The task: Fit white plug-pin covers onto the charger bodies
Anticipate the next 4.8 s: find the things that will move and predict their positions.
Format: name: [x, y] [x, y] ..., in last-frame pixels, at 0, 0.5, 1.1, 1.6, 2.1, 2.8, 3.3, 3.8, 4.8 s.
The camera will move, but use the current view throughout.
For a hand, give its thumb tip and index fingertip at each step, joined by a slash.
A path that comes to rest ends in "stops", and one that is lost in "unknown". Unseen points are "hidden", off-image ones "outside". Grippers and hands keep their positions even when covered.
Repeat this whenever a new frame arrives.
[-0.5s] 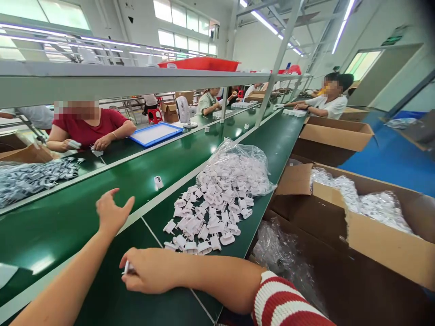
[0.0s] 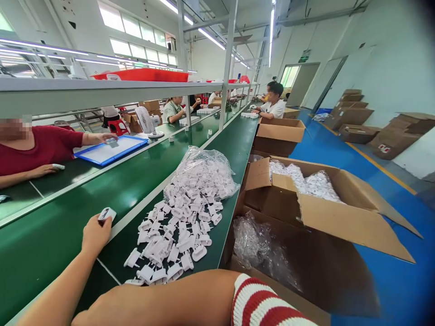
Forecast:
white charger body: [107, 216] outside outside outside outside outside outside outside outside
left hand: [112, 216]/[107, 215] outside outside outside outside outside outside outside outside

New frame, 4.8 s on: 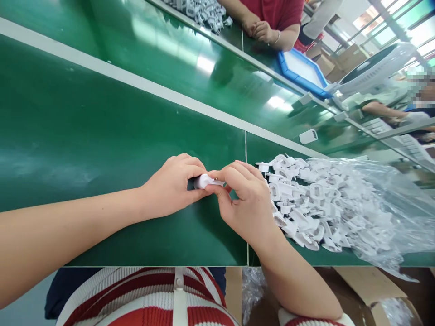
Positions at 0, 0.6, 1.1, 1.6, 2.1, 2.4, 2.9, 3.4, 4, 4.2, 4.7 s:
white charger body: [198, 183] [219, 179] [228, 181] [227, 177] [224, 184] [228, 184] [294, 138] [240, 34] outside stops
white plug-pin cover: [207, 181] [226, 151] [235, 150] [232, 150] [238, 153] [243, 154] [212, 114] [180, 34] [140, 12] stops
white charger body: [309, 137] [309, 137] [309, 137] [309, 137] [309, 137] [309, 137] [309, 137] [309, 137] [265, 97] [250, 131] [214, 174]
white plug-pin cover: hidden hidden hidden hidden hidden hidden hidden hidden [238, 141] [235, 144] [228, 165]
left hand: [214, 191]/[209, 185] [216, 177]/[215, 183] [208, 158]/[219, 170] [206, 161]/[217, 159] [207, 155]/[220, 167] [209, 157]/[220, 170] [197, 123]/[200, 122] [187, 39]/[189, 75] [244, 106]/[238, 100] [233, 140]/[225, 131] [215, 183]/[215, 173]
right hand: [216, 180]/[212, 184] [207, 199]/[224, 157] [213, 199]/[234, 160] [216, 187]/[232, 159] [212, 194]/[229, 165] [217, 196]/[231, 167] [243, 163]/[265, 139] [266, 162]/[261, 148] [292, 147]/[294, 135] [283, 147]/[279, 134] [246, 174]/[235, 150]

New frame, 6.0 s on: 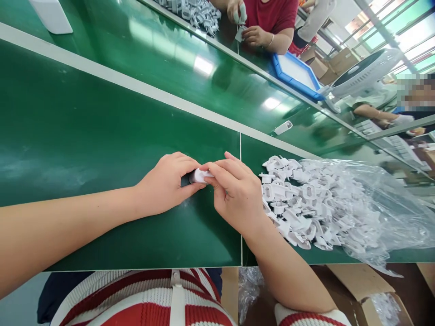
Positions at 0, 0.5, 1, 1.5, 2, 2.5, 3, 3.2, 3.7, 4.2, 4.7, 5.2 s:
white charger body: [193, 177] [192, 147] [162, 74] [133, 60] [133, 60] [133, 60] [133, 60] [133, 60] [133, 60] [133, 60] hidden hidden
white plug-pin cover: [202, 175] [191, 135] [159, 61] [130, 43] [130, 43] [130, 43] [130, 43] [130, 43] [130, 43] hidden hidden hidden
white charger body: [283, 128] [283, 128] [283, 128] [277, 111] [236, 174] [212, 178] [212, 178] [211, 178] [208, 179] [203, 179] stops
white plug-pin cover: hidden hidden [250, 177] [247, 164] [256, 161] [232, 173] [232, 168] [242, 169] [221, 173] [214, 175] [211, 176] [210, 176]
left hand: [205, 184]/[206, 177] [209, 150]/[202, 139] [197, 74]/[171, 74] [268, 120]/[258, 107] [231, 178]/[225, 167] [218, 188]/[215, 178] [216, 187]/[214, 178] [216, 187]/[215, 179] [214, 186]/[214, 177] [214, 185]/[215, 177] [213, 185]/[216, 178] [214, 186]/[214, 182]
right hand: [215, 176]/[201, 174] [239, 174]/[249, 156] [244, 181]/[246, 166] [250, 168]/[246, 164] [254, 160]/[252, 156] [232, 175]/[234, 168] [237, 168]/[235, 160] [249, 166]/[244, 164] [226, 173]/[225, 167] [223, 175]/[213, 168] [223, 175]/[208, 173] [226, 176]/[208, 177]

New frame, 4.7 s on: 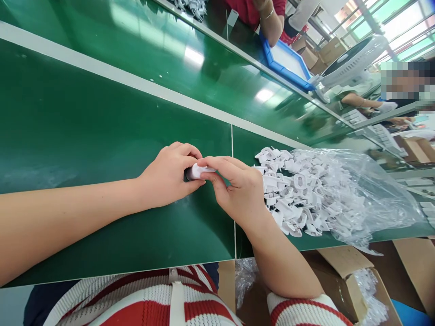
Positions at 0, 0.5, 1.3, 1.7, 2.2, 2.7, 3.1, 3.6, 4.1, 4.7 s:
white charger body: [191, 173] [190, 174] [186, 175] [188, 180] [206, 173] [227, 164] [228, 168] [229, 168] [228, 171] [216, 178]
white plug-pin cover: [200, 170] [199, 171] [194, 172] [202, 171] [202, 142] [218, 142] [226, 148] [221, 144] [221, 146] [213, 156]
left hand: [204, 180]/[207, 173] [205, 181]/[205, 176] [202, 181]/[198, 179] [205, 185]/[206, 174] [215, 172]/[208, 176] [205, 145]/[217, 172] [218, 164]/[223, 156] [206, 165]/[230, 155] [212, 170]/[228, 160] [220, 158]/[218, 167]
right hand: [213, 169]/[196, 167] [216, 170]/[196, 171] [197, 173]/[190, 170] [196, 174]/[195, 161] [201, 189]/[217, 139] [216, 182]/[229, 146] [214, 180]/[235, 146] [215, 183]/[242, 145] [215, 185]/[232, 155] [210, 188]/[223, 167]

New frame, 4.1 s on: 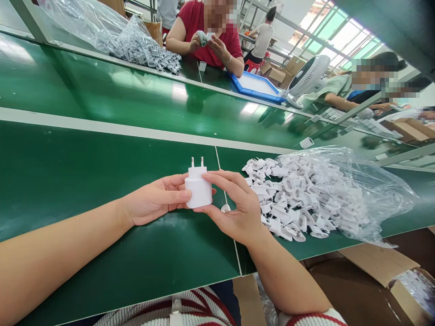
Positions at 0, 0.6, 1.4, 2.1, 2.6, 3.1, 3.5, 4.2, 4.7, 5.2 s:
white charger body: [198, 192] [194, 200] [195, 203] [195, 207] [195, 209] [195, 211] [195, 211] [196, 211] [191, 211] [179, 165]
white plug-pin cover: [197, 172] [194, 180] [194, 182] [193, 185] [193, 186] [192, 187] [192, 187] [193, 188] [188, 190] [170, 156]
left hand: [193, 192]/[207, 181] [198, 182]/[201, 188] [192, 178]/[195, 195] [198, 185]/[202, 192] [188, 173]/[195, 193] [190, 187]/[199, 197] [189, 188]/[199, 197] [190, 191]/[197, 199] [191, 188]/[190, 199] [189, 168]/[182, 156]
right hand: [199, 204]/[204, 178] [198, 207]/[200, 189] [198, 210]/[201, 189] [200, 212]/[200, 192] [200, 212]/[200, 193] [201, 213]/[199, 195] [200, 214]/[199, 194] [200, 214]/[200, 195] [198, 216]/[194, 198] [253, 170]/[259, 150]

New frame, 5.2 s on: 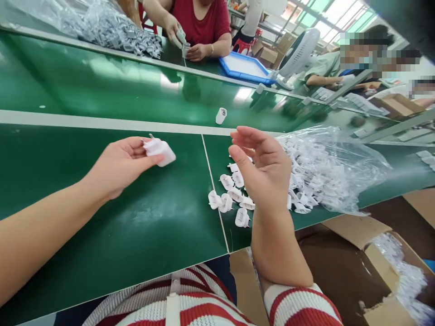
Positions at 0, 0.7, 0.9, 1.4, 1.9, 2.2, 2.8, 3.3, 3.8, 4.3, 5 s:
white charger body: [163, 154] [98, 90] [73, 90] [73, 90] [73, 90] [73, 90] [73, 90] [73, 90] hidden hidden hidden
white plug-pin cover: [152, 146] [91, 81] [61, 77] [61, 77] [61, 77] [61, 77] [61, 77] hidden hidden hidden hidden
white charger body: [221, 116] [221, 116] [221, 116] [208, 115] [145, 183] [143, 181] [136, 184] [134, 185] stops
white plug-pin cover: hidden [222, 180] [219, 177] [231, 161] [163, 173] [163, 170] [151, 179] stops
left hand: [169, 156]/[164, 145] [121, 76]/[89, 87] [182, 95]/[160, 79] [204, 125]/[203, 116] [171, 190]/[163, 174] [171, 190]/[168, 180] [170, 188]/[167, 184] [170, 188]/[167, 185] [170, 188]/[167, 186] [169, 187]/[165, 187] [167, 188]/[163, 188]
right hand: [230, 152]/[235, 131] [221, 191]/[233, 164] [218, 181]/[214, 170] [226, 167]/[225, 154] [161, 176]/[162, 166] [168, 175]/[166, 169] [162, 175]/[153, 172] [161, 176]/[150, 175] stops

